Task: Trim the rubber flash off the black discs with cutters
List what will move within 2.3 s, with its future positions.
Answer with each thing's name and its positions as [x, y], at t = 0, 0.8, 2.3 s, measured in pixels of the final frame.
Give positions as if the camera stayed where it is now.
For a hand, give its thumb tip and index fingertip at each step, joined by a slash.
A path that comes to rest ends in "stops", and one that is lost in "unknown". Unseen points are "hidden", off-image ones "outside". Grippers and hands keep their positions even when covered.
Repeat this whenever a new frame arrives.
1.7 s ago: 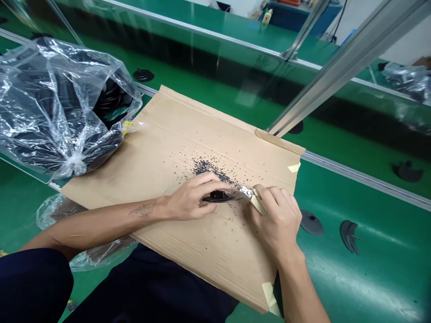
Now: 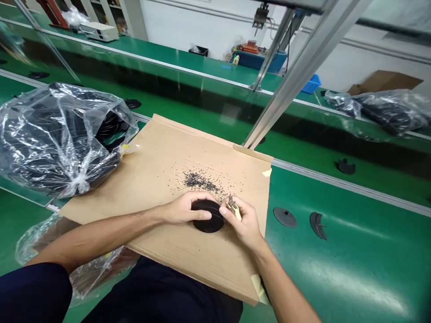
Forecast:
yellow-handled cutters: [234, 208] [217, 215] [239, 191]
black layered disc assembly: [207, 215] [206, 209] [210, 117]
left hand: [214, 213]/[219, 207] [211, 205]/[210, 203] [215, 119]/[213, 113]
right hand: [220, 205]/[224, 213] [224, 214]/[223, 215] [249, 195]/[244, 191]

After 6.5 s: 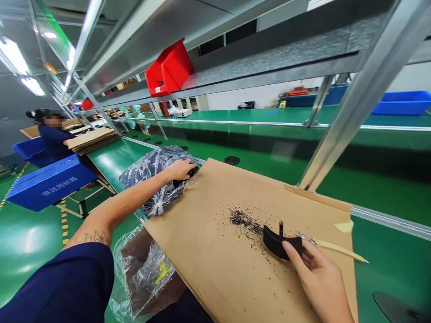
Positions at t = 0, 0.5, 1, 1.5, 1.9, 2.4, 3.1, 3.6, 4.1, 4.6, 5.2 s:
curved black part with peg: [281, 244] [282, 245] [281, 247] [281, 246] [281, 250] [267, 261] [263, 263] [263, 254] [256, 255] [256, 265] [255, 265]
handful of black oval discs: [187, 175] [216, 185] [208, 192] [202, 193] stops
black oval disc: hidden hidden [223, 186] [222, 186] [241, 187] [257, 244] [258, 250] [258, 248] [253, 254] [254, 264] [253, 265]
left hand: [188, 175]/[192, 168] [212, 191]/[221, 182] [211, 203]/[217, 186] [222, 190]/[230, 178] [240, 183]/[237, 182] [256, 240]/[258, 232] [257, 248]/[257, 237] [257, 247]/[255, 237] [259, 259]/[265, 246] [259, 261]/[267, 253] [262, 268]/[264, 258]
right hand: [281, 240]/[284, 245] [283, 241]/[283, 247] [285, 244]/[284, 250] [284, 244]/[284, 250] [283, 244]/[282, 250] [269, 248]/[268, 254] [265, 250]/[264, 256] [266, 253]/[264, 254] [266, 262]/[257, 250] [260, 266]/[254, 260] [260, 269]/[252, 263]

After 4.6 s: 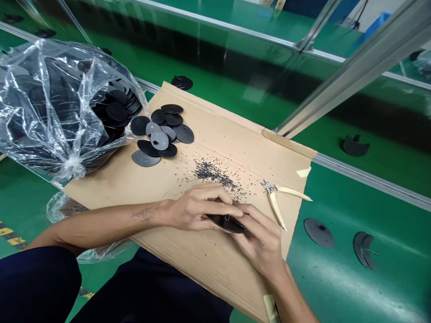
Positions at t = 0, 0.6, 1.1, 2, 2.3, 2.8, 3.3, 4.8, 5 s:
yellow-handled cutters: [277, 195] [277, 195] [277, 195] [277, 195] [277, 195] [277, 195] [274, 193] [251, 211] [252, 211]
curved black part with peg: [228, 223] [226, 222] [227, 222] [231, 212] [240, 219] [237, 215] [227, 202] [219, 203] [222, 203]
black oval disc: [224, 222] [223, 221] [225, 221] [228, 211] [241, 204] [240, 196] [228, 186] [217, 201] [220, 201]
left hand: [232, 223]/[243, 214] [234, 231]/[237, 218] [232, 228]/[233, 221] [232, 220]/[237, 204] [231, 219]/[242, 186] [231, 208]/[240, 182] [228, 194]/[234, 176] [230, 203]/[237, 197] [231, 206]/[239, 201]
right hand: [230, 220]/[225, 216] [230, 221]/[222, 219] [224, 223]/[222, 227] [233, 214]/[229, 210] [243, 207]/[243, 200] [253, 201]/[241, 203] [264, 200]/[278, 182] [244, 210]/[248, 192] [248, 211]/[250, 195]

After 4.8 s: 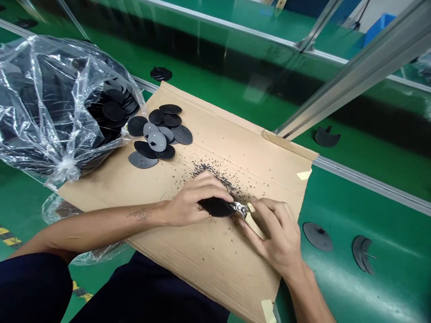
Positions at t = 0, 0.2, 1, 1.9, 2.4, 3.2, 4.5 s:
yellow-handled cutters: [250, 215] [251, 216] [251, 220] [256, 224] [242, 236] [250, 220] [255, 213]
curved black part with peg: [218, 208] [220, 208] [222, 208] [229, 207] [227, 213] [227, 220] [225, 214]
black oval disc: [215, 205] [218, 206] [219, 206] [226, 205] [221, 207] [224, 217] [222, 212]
left hand: [228, 208]/[236, 202] [229, 212]/[238, 206] [230, 217]/[236, 208] [224, 209]/[224, 202] [221, 205]/[235, 205] [224, 216]/[223, 214] [223, 213]/[227, 212]
right hand: [243, 215]/[246, 197] [247, 215]/[249, 199] [250, 217]/[244, 205] [245, 222]/[249, 208] [242, 226]/[237, 222] [249, 213]/[247, 206] [255, 207]/[255, 197]

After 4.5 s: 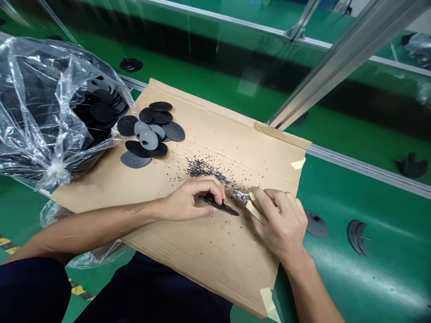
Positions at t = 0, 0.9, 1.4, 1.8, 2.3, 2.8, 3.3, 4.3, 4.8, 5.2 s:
yellow-handled cutters: [250, 203] [249, 200] [251, 200] [249, 198] [273, 187] [271, 188] [276, 186] stops
curved black part with peg: [220, 205] [221, 207] [221, 206] [221, 207] [224, 197] [224, 198] [231, 178] [253, 93] [231, 89] [231, 89]
black oval disc: [217, 204] [213, 206] [214, 205] [214, 206] [214, 194] [214, 196] [222, 187] [248, 93] [229, 88] [229, 88]
curved black part with peg: [300, 118] [300, 118] [300, 118] [300, 118] [300, 118] [300, 118] [300, 118] [300, 118] [308, 92] [281, 214]
left hand: [218, 205]/[221, 204] [217, 206]/[240, 188] [217, 206]/[237, 191] [218, 205]/[235, 195] [220, 194]/[222, 187] [221, 195]/[221, 189] [214, 164]/[220, 168] [256, 99]/[253, 95] [285, 91]/[279, 90] [253, 190]/[253, 183]
right hand: [250, 198]/[250, 187] [250, 197]/[248, 183] [250, 197]/[251, 184] [251, 196]/[254, 181] [265, 187]/[277, 174] [268, 188]/[274, 177] [267, 186]/[273, 176] [273, 188]/[277, 182] [272, 188]/[278, 181] [261, 199]/[261, 181]

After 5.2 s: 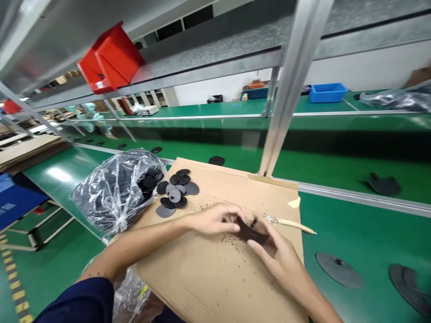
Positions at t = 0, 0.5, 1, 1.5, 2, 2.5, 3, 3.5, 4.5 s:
curved black part with peg: [251, 232] [251, 235] [240, 246] [236, 258] [234, 260] [237, 253] [232, 252] [238, 242] [233, 257]
black oval disc: [183, 172] [182, 172] [222, 216] [230, 243] [229, 247] [232, 249] [228, 248] [227, 237] [229, 244]
left hand: [242, 225]/[243, 220] [191, 165]/[189, 162] [223, 210]/[222, 205] [232, 241]/[235, 231] [232, 243]/[230, 237] [232, 247]/[232, 244] [232, 250]/[229, 231] [224, 237]/[219, 235] [225, 238]/[238, 224]
right hand: [252, 234]/[252, 219] [248, 233]/[244, 228] [241, 241]/[245, 252] [234, 248]/[255, 266] [232, 248]/[252, 267] [235, 249]/[247, 266] [241, 254]/[233, 250] [240, 242]/[245, 257] [233, 247]/[241, 260]

